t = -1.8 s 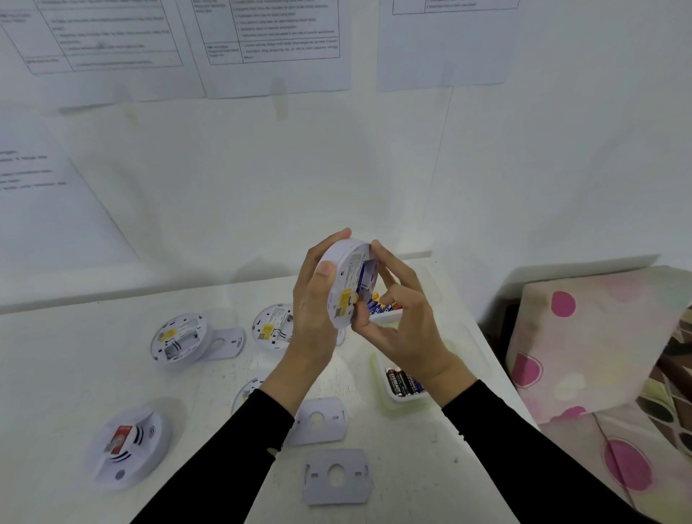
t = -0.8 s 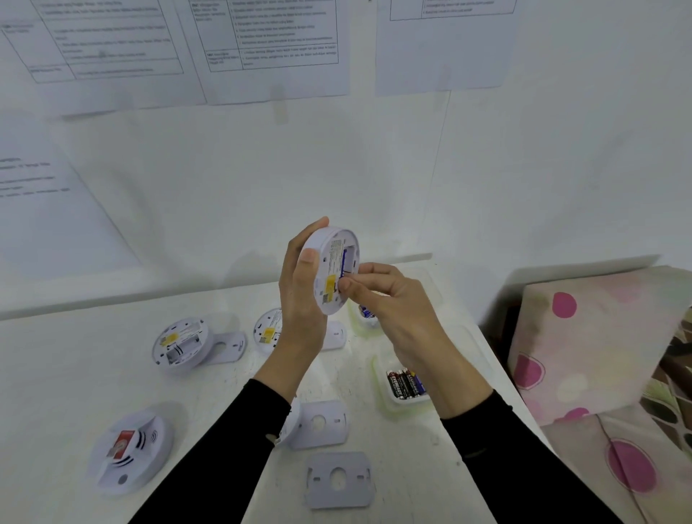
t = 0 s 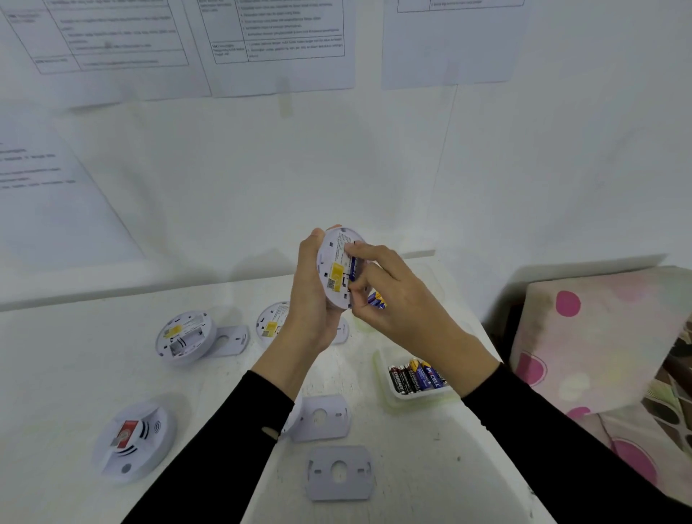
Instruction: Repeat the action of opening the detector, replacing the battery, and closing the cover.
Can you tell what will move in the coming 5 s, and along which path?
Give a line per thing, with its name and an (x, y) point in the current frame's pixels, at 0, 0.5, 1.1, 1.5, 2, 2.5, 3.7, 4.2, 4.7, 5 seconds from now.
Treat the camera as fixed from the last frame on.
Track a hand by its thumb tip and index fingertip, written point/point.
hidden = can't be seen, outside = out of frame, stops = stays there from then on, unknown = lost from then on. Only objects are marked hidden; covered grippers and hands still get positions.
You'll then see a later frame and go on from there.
round white smoke detector: (341, 267) (343, 272) (338, 267) (321, 283) (319, 296) (292, 338) (47, 358) (65, 358) stops
white mounting cover plate: (338, 473) (338, 473) (338, 473) (338, 473) (338, 473) (336, 485) (96, 362) (122, 360) stops
round white smoke detector: (134, 442) (134, 442) (134, 442) (134, 442) (134, 442) (134, 442) (134, 442) (134, 442) (133, 440) (149, 394)
blue and yellow AA battery: (354, 268) (357, 276) (376, 282) (384, 285) hidden hidden hidden hidden hidden hidden
left hand: (320, 232)/(358, 239) (324, 237)/(359, 241) (312, 235)/(359, 247) (299, 255)/(334, 260) (294, 267)/(333, 272) (273, 311)/(307, 312) (42, 340)/(46, 350) (62, 340)/(67, 353) (68, 353)/(71, 342) (115, 366)/(158, 352)
right hand: (355, 284)/(358, 286) (362, 292)/(362, 290) (362, 287)/(341, 271) (394, 269)/(391, 272) (376, 296)/(364, 292) (340, 509)/(329, 457) (102, 376)/(108, 350) (81, 374)/(92, 361) (91, 498)/(113, 401) (107, 440)/(129, 349)

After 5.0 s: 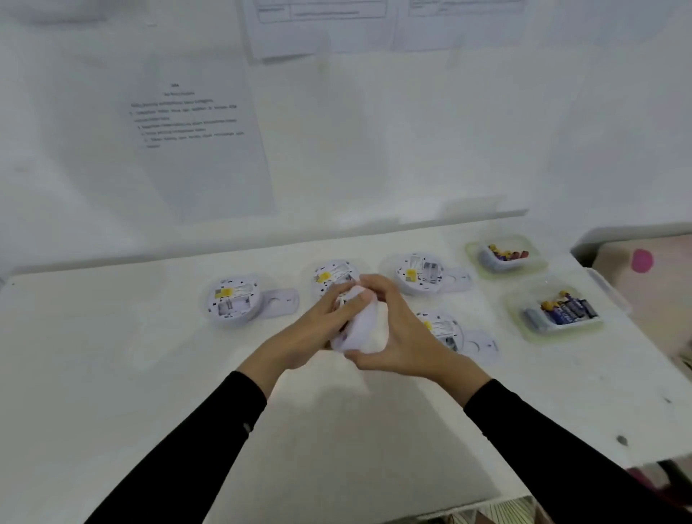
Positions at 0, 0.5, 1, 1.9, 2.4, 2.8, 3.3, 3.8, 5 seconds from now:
round white smoke detector: (357, 320) (470, 256) (512, 257) (464, 265) (482, 258) (488, 254) (467, 246) (471, 241) (469, 241)
white mounting cover plate: hidden (478, 253) (522, 256) (520, 385) stops
black AA battery: hidden hidden hidden (496, 270) (518, 266) (527, 260) (528, 241) hidden hidden
black AA battery: hidden hidden hidden (487, 268) (505, 263) (511, 258) (488, 245) (493, 240) (532, 225)
left hand: (368, 288)/(371, 283) (469, 228)/(494, 223) (513, 226)/(558, 234) (460, 246)/(488, 252) (479, 234)/(502, 240) (485, 229)/(509, 236) (464, 222)/(484, 226) (467, 217)/(491, 220) (470, 220)/(491, 224)
right hand: (349, 351)/(360, 277) (490, 272)/(489, 223) (547, 281)/(524, 228) (538, 390)/(527, 372) (531, 259)/(525, 254) (529, 239)/(536, 250) (534, 232)/(533, 236) (513, 244)/(508, 217) (541, 214)/(540, 212)

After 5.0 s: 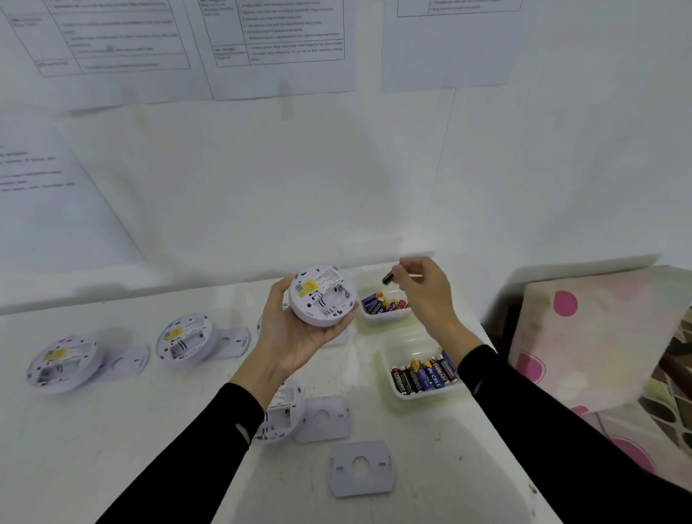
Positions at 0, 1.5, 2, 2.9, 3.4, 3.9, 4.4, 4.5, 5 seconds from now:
round white smoke detector: (322, 295) (349, 315) (353, 312) (359, 315) (366, 308) (367, 312) (370, 315) (372, 317) (376, 318)
blue and yellow AA battery: hidden hidden (372, 326) (363, 335) (372, 327) (374, 331) (373, 335) (374, 340) (386, 335)
blue and yellow AA battery: hidden hidden hidden hidden hidden (439, 363) (386, 322) (377, 327) (384, 326)
left hand: (301, 276)/(337, 278) (330, 292)/(366, 298) (328, 291)/(371, 293) (334, 288)/(373, 299) (348, 283)/(385, 293) (347, 287)/(380, 296) (350, 288)/(387, 300) stops
right hand: (396, 266)/(398, 263) (419, 368)/(416, 361) (384, 317)/(388, 316) (382, 333)/(381, 331) (439, 337)/(439, 347) (428, 376)/(426, 361) (388, 328)/(390, 314) (382, 331)/(379, 321) (362, 333)/(397, 291)

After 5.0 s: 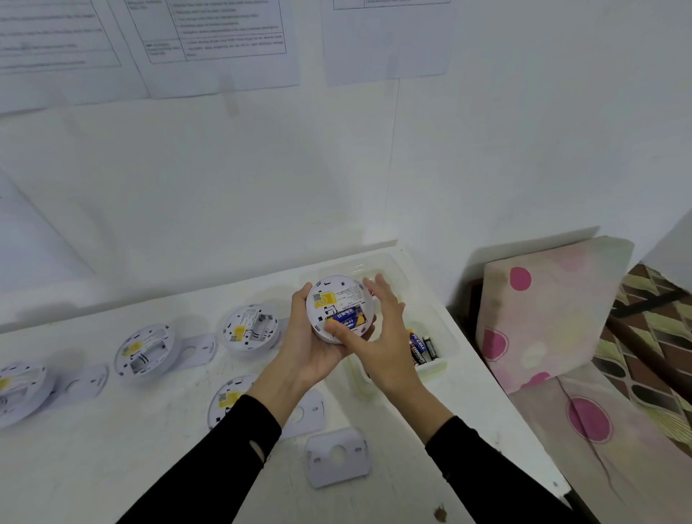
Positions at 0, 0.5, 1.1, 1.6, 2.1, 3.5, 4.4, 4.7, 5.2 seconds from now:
round white smoke detector: (339, 308) (340, 311) (299, 313) (277, 320) (288, 303) (292, 291) stops
white mounting cover plate: (337, 457) (337, 457) (337, 457) (336, 455) (319, 320) (291, 288) (294, 286) stops
blue and yellow AA battery: (351, 323) (353, 324) (308, 331) (286, 338) (284, 324) hidden hidden hidden hidden
blue and yellow AA battery: (346, 314) (347, 317) (304, 322) (282, 330) (279, 314) hidden hidden hidden hidden
left hand: (315, 284)/(353, 289) (316, 286)/(354, 290) (273, 294)/(311, 295) (250, 306)/(291, 304) (261, 286)/(305, 283) (265, 282)/(300, 265) (261, 281)/(289, 259) (264, 280)/(282, 254) (272, 287)/(291, 265)
right hand: (325, 323)/(356, 278) (330, 330)/(361, 272) (339, 430)/(333, 413) (336, 480)/(330, 438) (306, 346)/(328, 301) (281, 309)/(305, 263) (282, 309)/(308, 265) (280, 306)/(315, 264) (300, 275)/(292, 280)

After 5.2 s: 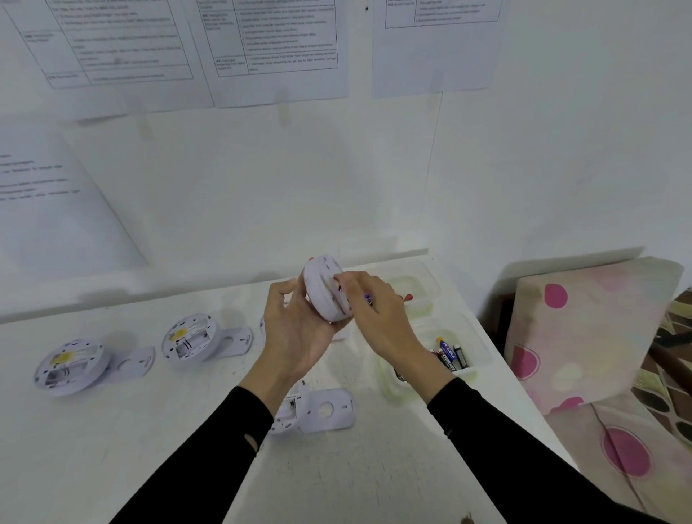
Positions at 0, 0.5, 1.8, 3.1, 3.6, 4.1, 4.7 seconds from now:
round white smoke detector: (325, 288) (204, 356) (124, 436) stops
round white smoke detector: (283, 409) (283, 409) (282, 400) (370, 323) (371, 317) (372, 318) (365, 313)
left hand: (316, 283)/(331, 265) (224, 391)/(172, 333) (286, 448)/(264, 364) (385, 365)/(361, 292) (391, 357)/(363, 285) (388, 358)/(363, 286) (384, 349)/(355, 284)
right hand: (343, 273)/(332, 278) (263, 311)/(235, 329) (317, 363)/(313, 359) (417, 351)/(420, 347) (395, 321)/(400, 319) (393, 327)/(391, 311) (407, 312)/(402, 313)

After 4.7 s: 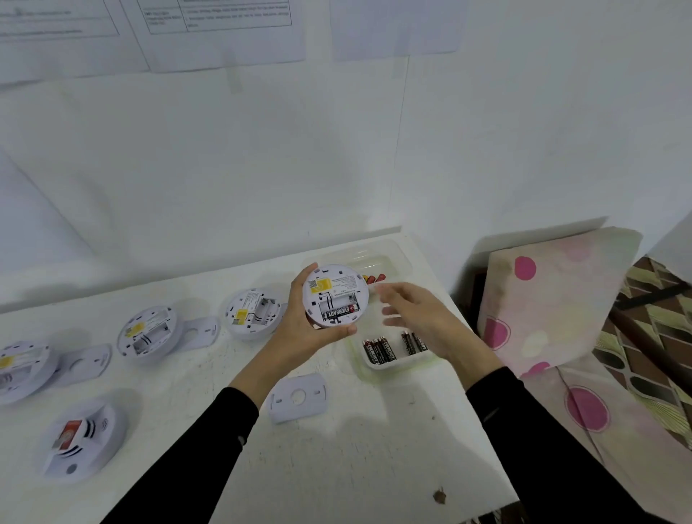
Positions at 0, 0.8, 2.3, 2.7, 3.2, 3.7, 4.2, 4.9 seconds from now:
round white smoke detector: (335, 296) (341, 301) (249, 325) (214, 352) (241, 334) (254, 329) (259, 323) (261, 315)
white mounting cover plate: (297, 398) (297, 398) (297, 398) (293, 390) (257, 334) (259, 328) (258, 323) (265, 313)
black AA battery: (342, 311) (343, 319) (257, 341) (223, 368) (238, 357) hidden hidden hidden
black AA battery: hidden (350, 306) (255, 331) (219, 358) (243, 350) hidden hidden hidden
left hand: (354, 333)/(323, 267) (355, 337)/(330, 270) (272, 364)/(234, 296) (238, 391)/(195, 320) (209, 326)/(223, 304) (226, 324)/(231, 305) (228, 321)/(237, 295) (232, 311)/(243, 289)
right hand: (377, 293)/(373, 295) (346, 302)/(344, 294) (310, 349)/(299, 329) (290, 413)/(282, 368) (238, 349)/(261, 302) (241, 345)/(261, 300) (244, 345)/(267, 293) (247, 329)/(280, 292)

